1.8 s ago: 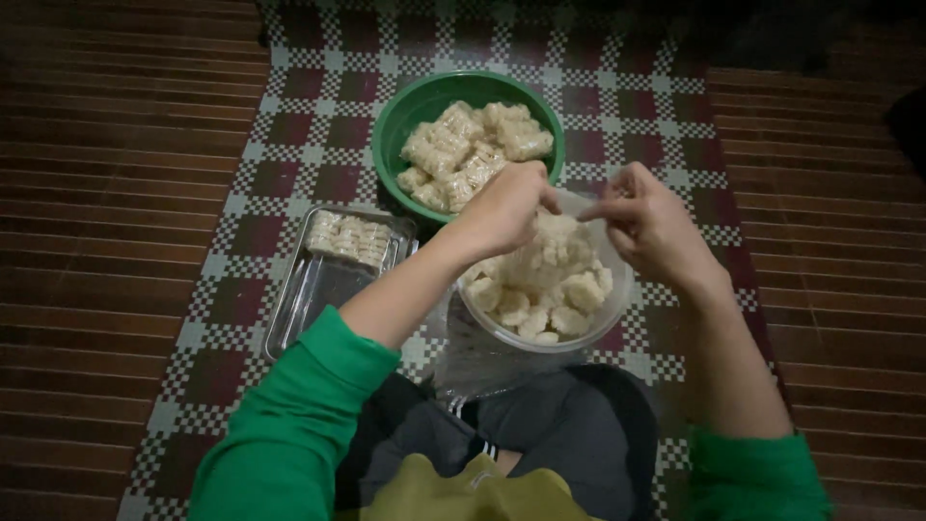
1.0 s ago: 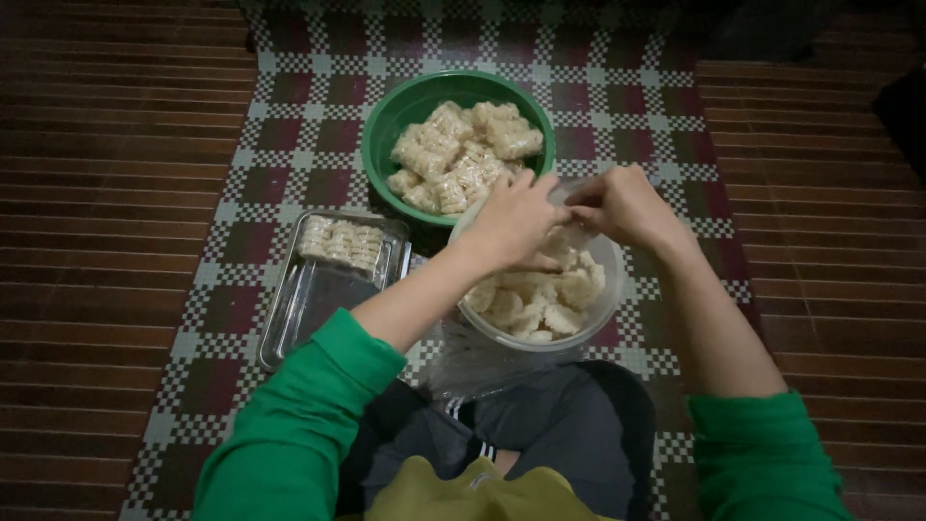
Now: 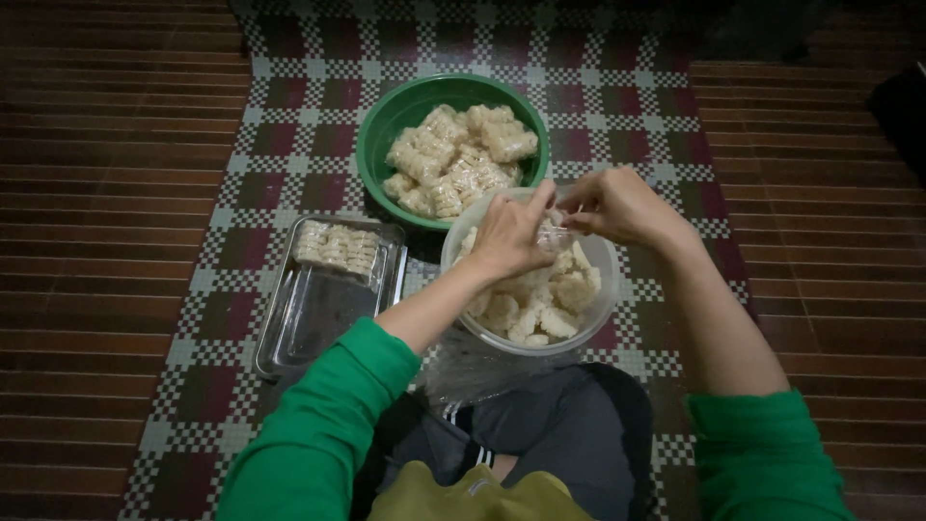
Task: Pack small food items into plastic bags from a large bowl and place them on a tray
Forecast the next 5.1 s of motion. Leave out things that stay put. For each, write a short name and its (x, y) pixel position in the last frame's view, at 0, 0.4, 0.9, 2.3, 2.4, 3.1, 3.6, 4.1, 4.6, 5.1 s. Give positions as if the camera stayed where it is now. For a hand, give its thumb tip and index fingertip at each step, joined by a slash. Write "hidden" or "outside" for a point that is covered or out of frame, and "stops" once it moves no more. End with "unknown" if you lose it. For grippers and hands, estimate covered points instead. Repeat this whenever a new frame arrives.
clear bag packed with rice crackers: (544, 253) (539, 253) (538, 254) (516, 212) (515, 214) (509, 242) (510, 242) (520, 231) (517, 233) (511, 283)
left hand: (550, 253)/(551, 201) (547, 256)/(554, 202) (555, 261)/(563, 219) (512, 163)/(485, 159) (512, 171)/(485, 171) (506, 196)/(494, 194) (517, 200)/(498, 203) (492, 194)/(467, 179) (511, 186)/(509, 142) (521, 228)/(521, 221)
right hand: (571, 226)/(568, 215) (569, 231)/(563, 225) (574, 211)/(564, 226) (597, 173)/(605, 181) (595, 180)/(605, 189) (554, 228)/(559, 223) (566, 239)/(564, 242) (576, 216)/(580, 212) (543, 199)/(552, 207) (516, 191)/(526, 189)

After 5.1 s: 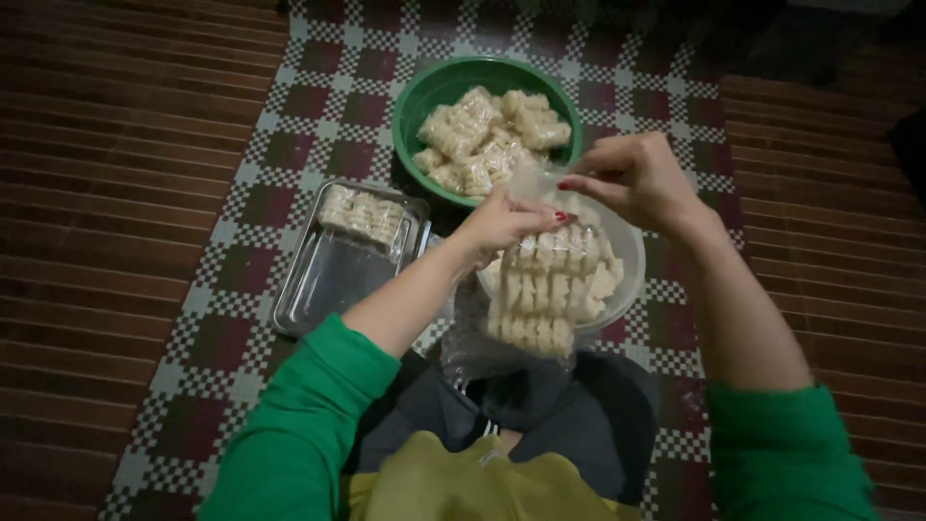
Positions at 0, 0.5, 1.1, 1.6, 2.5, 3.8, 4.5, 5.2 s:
clear bag packed with rice crackers: (543, 278) (513, 283) (516, 286) (518, 287) (522, 288) (526, 301) (465, 326) (325, 253)
left hand: (558, 224)/(558, 217) (527, 233)/(521, 227) (527, 217)/(521, 226) (537, 213)/(533, 224) (539, 224)/(539, 216) (523, 261)/(523, 252) (463, 311)/(477, 300) (318, 238)/(310, 250)
right hand: (563, 185)/(573, 185) (545, 232)/(564, 239) (542, 235)/(556, 220) (535, 228)/(539, 221) (550, 231)/(546, 237) (519, 331)/(549, 237) (489, 360)/(497, 299) (413, 286)/(424, 258)

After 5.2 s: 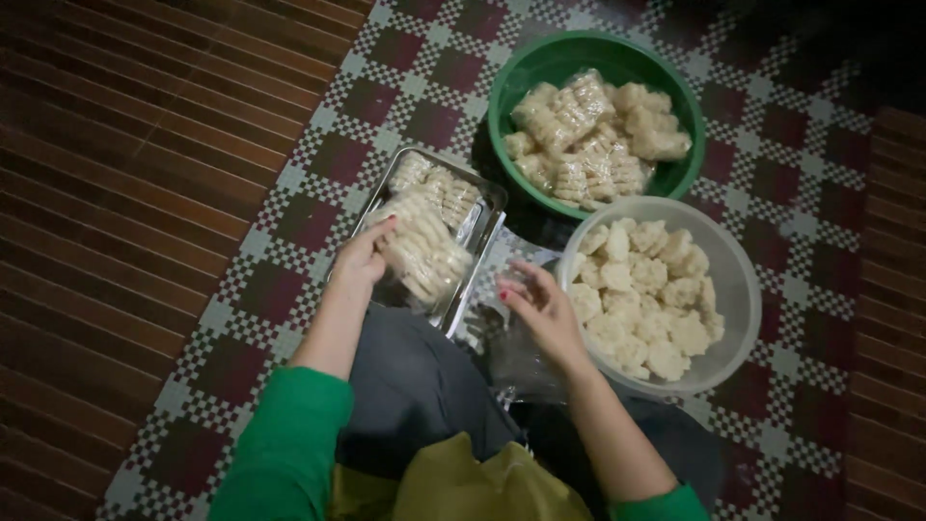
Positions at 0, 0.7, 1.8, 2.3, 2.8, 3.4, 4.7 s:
clear bag packed with rice crackers: (422, 249) (439, 219) (438, 233) stops
clear plastic bag: hidden hidden (550, 325) (556, 335) (508, 291) (576, 300) (601, 348)
left hand: (403, 215)/(391, 225) (408, 210)/(406, 212) (557, 293)/(570, 270) (563, 302)/(560, 302) (469, 219)/(458, 223) (602, 383)/(545, 377) (564, 315)/(579, 302)
right hand: (502, 295)/(515, 264) (531, 351)/(524, 335) (582, 360)/(576, 324) (566, 372)/(573, 338) (561, 397)/(576, 386) (563, 412)/(576, 365) (600, 406)/(625, 350)

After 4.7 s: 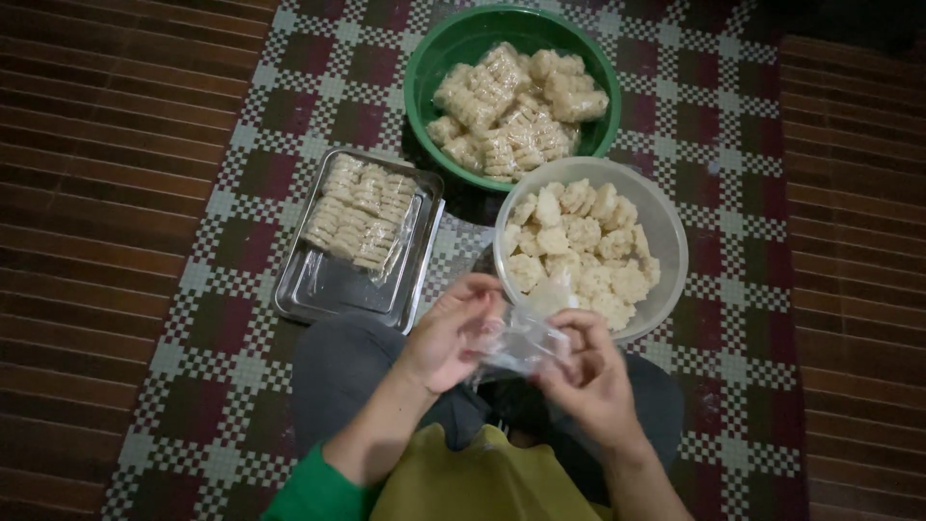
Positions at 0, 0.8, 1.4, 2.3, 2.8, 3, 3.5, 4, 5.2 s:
clear plastic bag: (528, 326) (545, 318) (559, 274) (550, 279) (523, 287) (494, 273) (473, 242) (486, 249) (561, 287)
left hand: (487, 299)/(498, 284) (531, 330)/(526, 329) (555, 336)/(569, 311) (530, 326)/(544, 328) (498, 304)/(500, 313) (459, 272)/(468, 274) (435, 243)/(450, 227) (462, 254)/(474, 236) (549, 330)/(518, 299)
right hand: (535, 383)/(552, 324) (558, 360)/(576, 328) (551, 358)/(549, 345) (587, 305)/(598, 290) (563, 315)/(562, 314) (536, 291)/(538, 269) (548, 217)/(546, 185) (565, 299)/(577, 259) (529, 313)/(588, 278)

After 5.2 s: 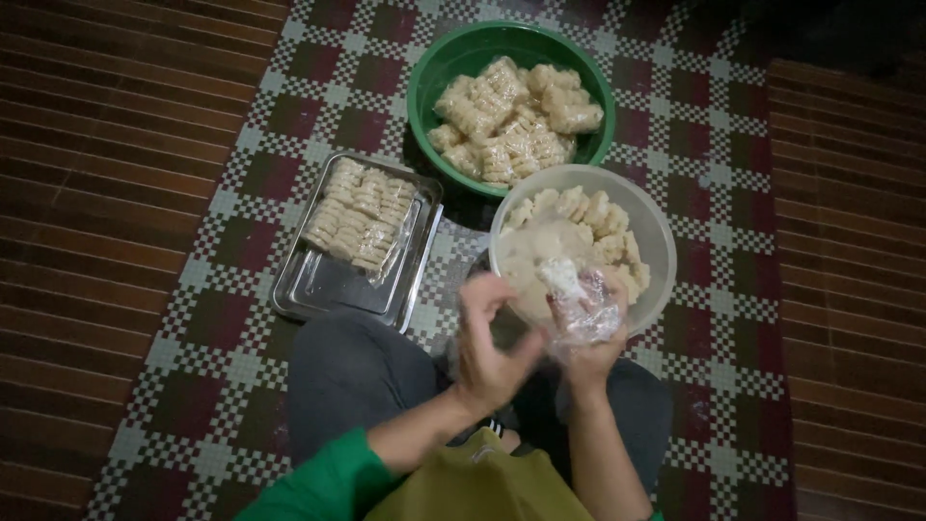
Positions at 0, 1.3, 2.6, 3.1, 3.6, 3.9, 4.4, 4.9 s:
clear plastic bag: (561, 282) (551, 293) (491, 275) (475, 256) (482, 261) (508, 271) (531, 285) (539, 286)
round white rice cracker: (560, 279) (523, 280) (463, 273) (449, 262) (452, 258) (462, 266) (489, 280) (496, 278)
round white rice cracker: hidden hidden hidden hidden (525, 305) (516, 290) (511, 276) (513, 273)
left hand: (549, 320)/(520, 291) (544, 286)/(527, 272) (470, 277)/(462, 269) (446, 251)/(451, 238) (457, 245)/(453, 231) (490, 270)/(483, 240) (517, 298)/(507, 257) (522, 276)/(532, 250)
right hand: (529, 307)/(588, 275) (527, 312)/(589, 277) (544, 308)/(540, 298) (555, 249)/(557, 238) (532, 321)/(547, 298) (530, 305)/(543, 314) (522, 310)/(532, 296) (502, 312)/(525, 288)

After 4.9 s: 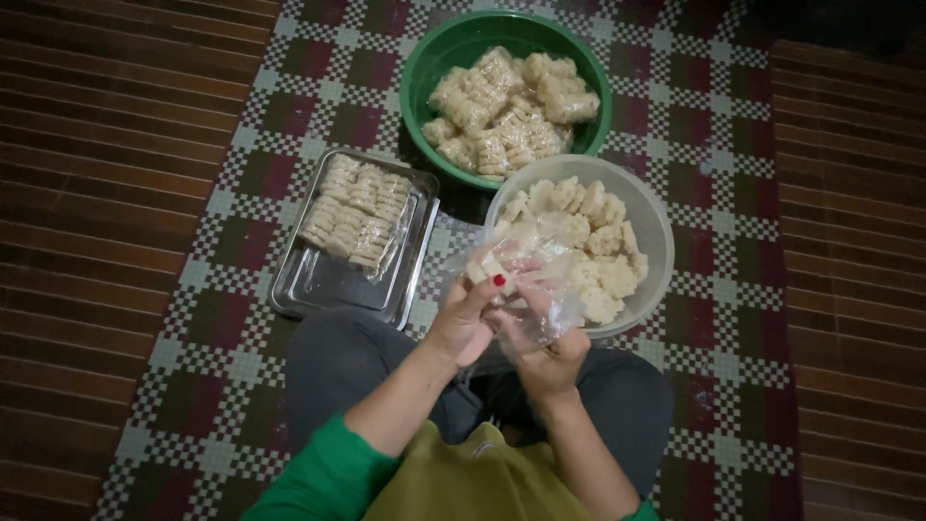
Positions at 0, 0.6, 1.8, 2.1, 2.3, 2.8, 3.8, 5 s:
clear plastic bag: (524, 282) (505, 286) (483, 263) (496, 269) (503, 269) (520, 276) (517, 285) (480, 273)
round white rice cracker: (480, 275) (463, 273) (453, 273) (455, 265) (459, 266) (473, 274) (475, 280) (449, 291)
round white rice cracker: (498, 269) (476, 267) (460, 257) (468, 258) (474, 261) (488, 269) (488, 271) (454, 275)
round white rice cracker: hidden hidden (529, 315) (507, 295) (519, 281) (518, 275) (507, 275) (460, 261)
left hand: (505, 272)/(517, 245) (476, 269)/(485, 261) (448, 250)/(459, 231) (465, 257)/(470, 230) (481, 268)/(480, 233) (499, 279)/(497, 239) (490, 275)/(495, 269) (440, 249)/(453, 246)
right hand: (488, 309)/(510, 285) (489, 313)/(492, 299) (547, 328)/(549, 307) (526, 322)/(538, 300) (541, 308)/(541, 310) (548, 302)/(543, 333) (515, 317)/(519, 295) (555, 294)/(556, 299)

